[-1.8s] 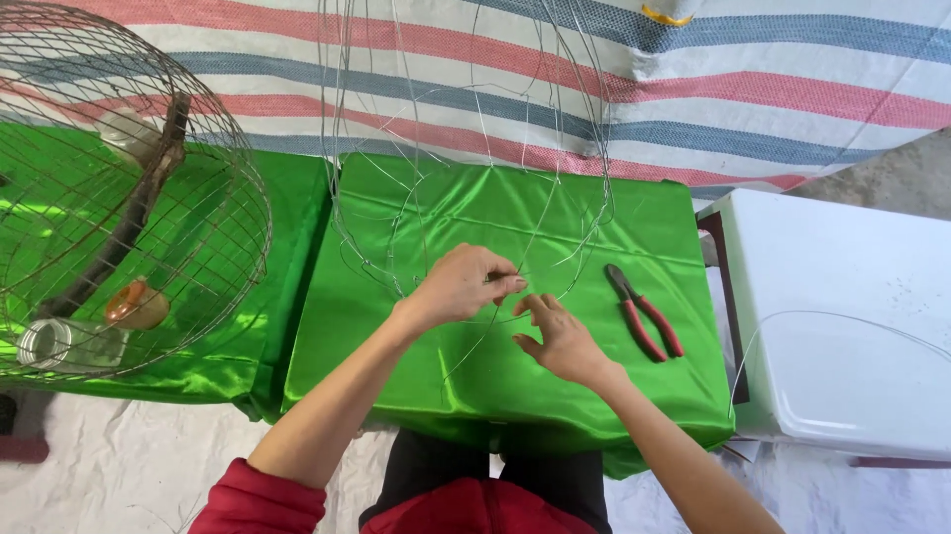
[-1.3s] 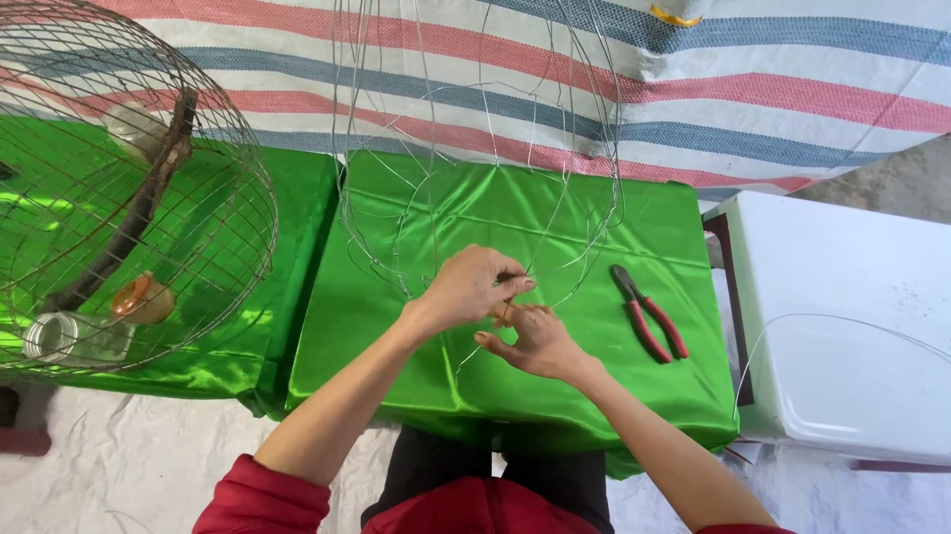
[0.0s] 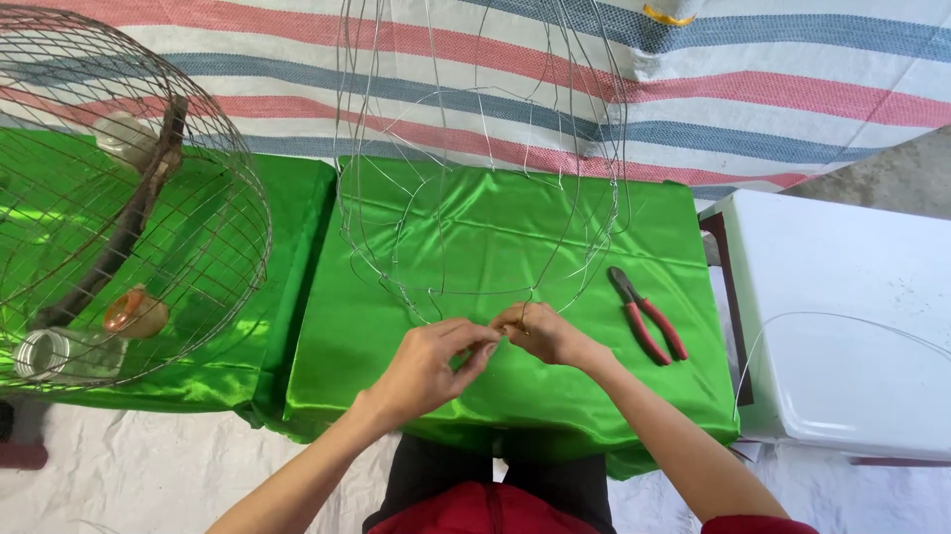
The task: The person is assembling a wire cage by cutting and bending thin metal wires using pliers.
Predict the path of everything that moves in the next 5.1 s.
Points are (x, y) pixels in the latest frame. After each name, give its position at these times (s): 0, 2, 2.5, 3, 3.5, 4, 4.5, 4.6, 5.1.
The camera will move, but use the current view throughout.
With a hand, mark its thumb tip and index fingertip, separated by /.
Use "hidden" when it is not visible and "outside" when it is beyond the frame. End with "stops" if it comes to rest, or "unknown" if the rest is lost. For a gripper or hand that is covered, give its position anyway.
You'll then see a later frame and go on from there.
silver wire cage frame: (483, 145) (473, 133) (477, 117) (554, 62) (592, 104) (592, 124) (590, 117) (590, 133) (601, 212)
left hand: (486, 350)/(499, 344) (477, 333)/(479, 328) (478, 332)/(478, 325) (403, 262)/(406, 262) (390, 201)/(395, 209) (409, 145)/(396, 166) (410, 95)/(400, 113) (419, 121)/(415, 135) (485, 171)/(480, 191)
right hand: (503, 329)/(493, 332) outside outside outside outside (859, 50)/(820, 69) (800, 129)/(778, 139) (772, 158)/(757, 166) (625, 226)/(659, 107)

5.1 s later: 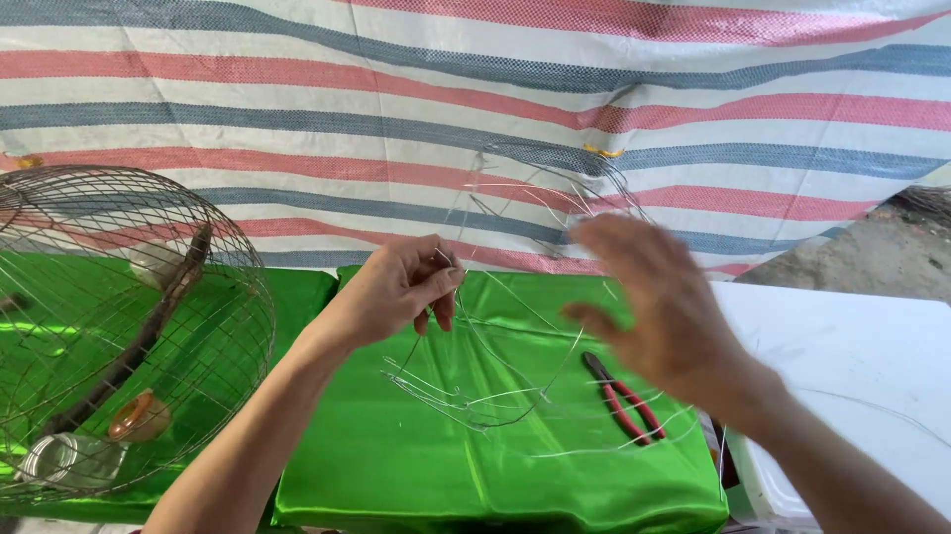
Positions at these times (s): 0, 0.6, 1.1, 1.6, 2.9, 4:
left hand: (459, 277)/(456, 292) (465, 260)/(460, 275) (455, 261)/(465, 270) (450, 264)/(461, 281) (442, 292)/(448, 302) (438, 291)/(446, 300)
right hand: (565, 313)/(574, 231) (486, 387)/(491, 338) (531, 357)/(517, 340) (528, 369)/(518, 345) (522, 411)/(511, 364) (526, 433)/(524, 382)

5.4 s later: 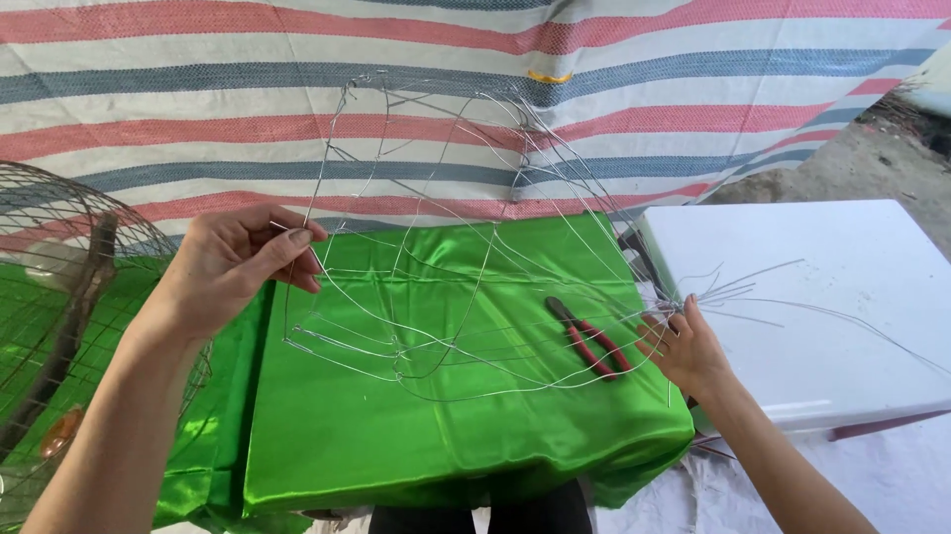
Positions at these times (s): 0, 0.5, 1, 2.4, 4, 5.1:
silver wire cage frame: (475, 249) (502, 178) (481, 159) (446, 161) (437, 207) (451, 210)
left hand: (304, 239)/(323, 237) (250, 265)/(263, 259) (357, 325)/(363, 315) (361, 327)/(362, 316) (329, 354)/(333, 342) (332, 347)/(334, 342)
right hand: (690, 298)/(662, 313) (854, 33)/(812, 49) outside (579, 117)/(612, 137) (477, 9)/(473, 1) (598, 253)/(588, 257)

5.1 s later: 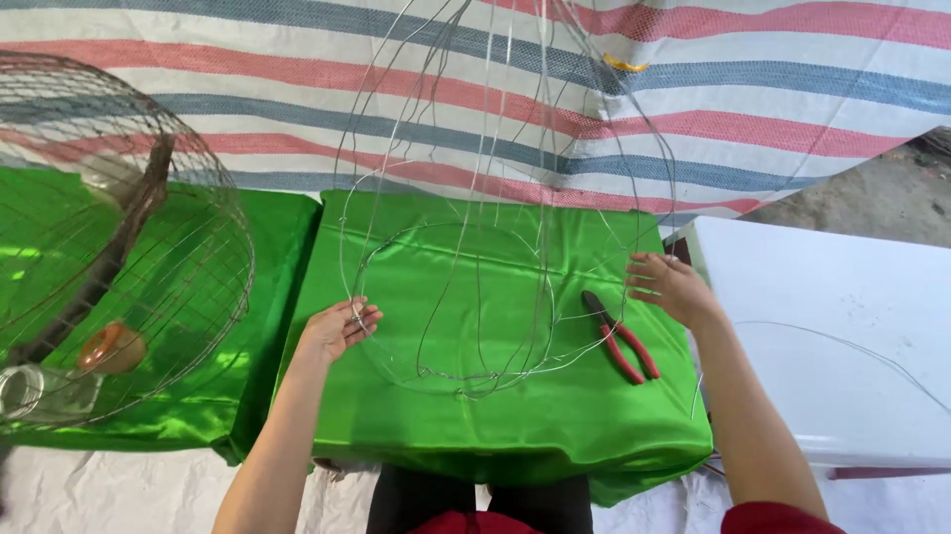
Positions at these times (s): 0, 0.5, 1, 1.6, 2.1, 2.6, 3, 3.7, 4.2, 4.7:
silver wire cage frame: (501, 185) (497, 196) (500, 194) (496, 195) (490, 209) (496, 202) (489, 207) (495, 197) (504, 190) (499, 182)
right hand: (645, 253)/(632, 255) (624, 252)/(618, 243) (624, 254)/(616, 246) (642, 229)/(630, 219) (572, 185)/(541, 179) (562, 194)/(551, 180) (565, 177)/(567, 187) (621, 185)/(612, 181) (653, 317)/(642, 310) (619, 327)/(605, 302)

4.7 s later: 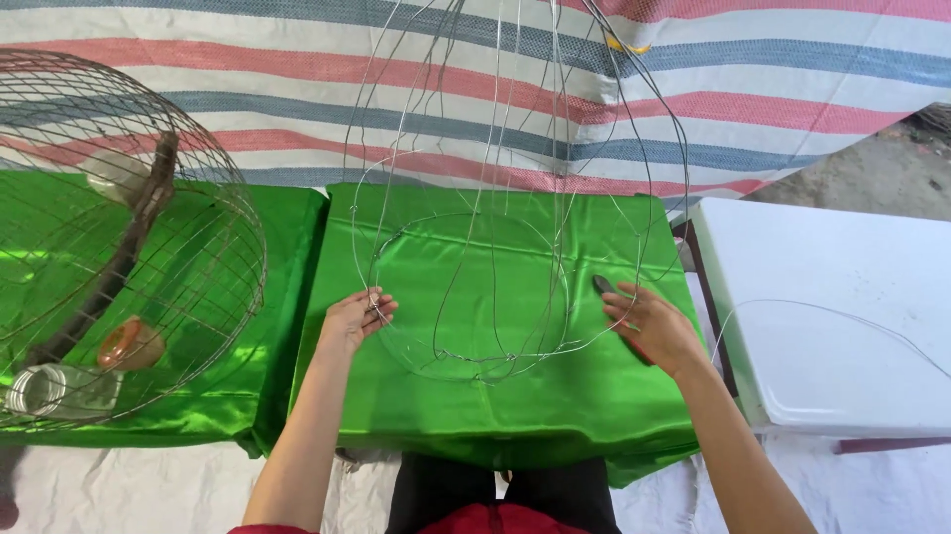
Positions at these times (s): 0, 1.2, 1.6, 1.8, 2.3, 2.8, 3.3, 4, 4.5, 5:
silver wire cage frame: (513, 171) (525, 150) (526, 150) (528, 150) (532, 143) (526, 149) (529, 149) stops
left hand: (372, 295)/(376, 291) (386, 286)/(385, 281) (386, 286)/(386, 283) (386, 287)/(386, 283) (388, 286)/(390, 283) (389, 286)/(392, 285) (388, 286)/(391, 285) (386, 288)/(390, 288) (390, 290)/(393, 290) (399, 289)/(398, 286)
right hand: (637, 311)/(622, 286) (635, 236)/(620, 233) (638, 305)/(623, 295) (580, 351)/(563, 347) (419, 326)/(420, 282) (407, 302)/(402, 286) (403, 298)/(390, 297) (410, 310)/(411, 276) (399, 352)/(396, 337) (400, 327)/(402, 317)

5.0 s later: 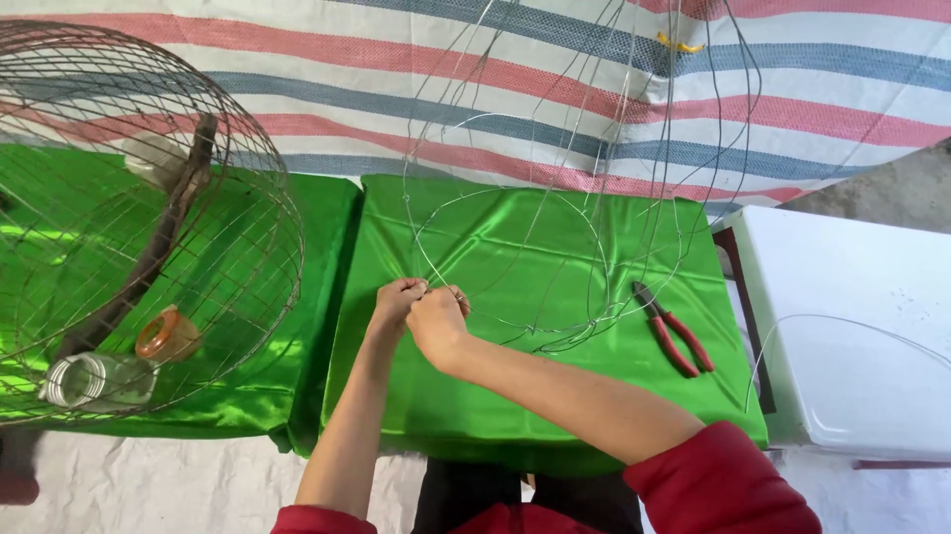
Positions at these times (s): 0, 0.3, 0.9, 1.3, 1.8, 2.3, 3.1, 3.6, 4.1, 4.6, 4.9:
silver wire cage frame: (580, 148) (578, 147) (585, 147) (594, 141) (591, 143) (582, 139) (591, 140) (601, 140) stops
left hand: (427, 284)/(425, 281) (426, 289)/(426, 285) (425, 289)/(428, 285) (424, 287)/(430, 282) (439, 282)/(440, 282) (422, 281)/(427, 281) (423, 298)/(428, 292) (432, 294)/(434, 287) (428, 293)/(440, 284) (430, 293)/(444, 283) (431, 262)/(457, 277)
right hand: (434, 325)/(435, 314) (426, 319)/(435, 307) (434, 300)/(434, 295) (436, 290)/(438, 291) (415, 346)/(400, 324) (455, 324)/(479, 256) (463, 267)/(452, 270) (469, 251)/(456, 255) (461, 255)/(449, 259) (467, 251)/(455, 255) (478, 256)/(463, 260)

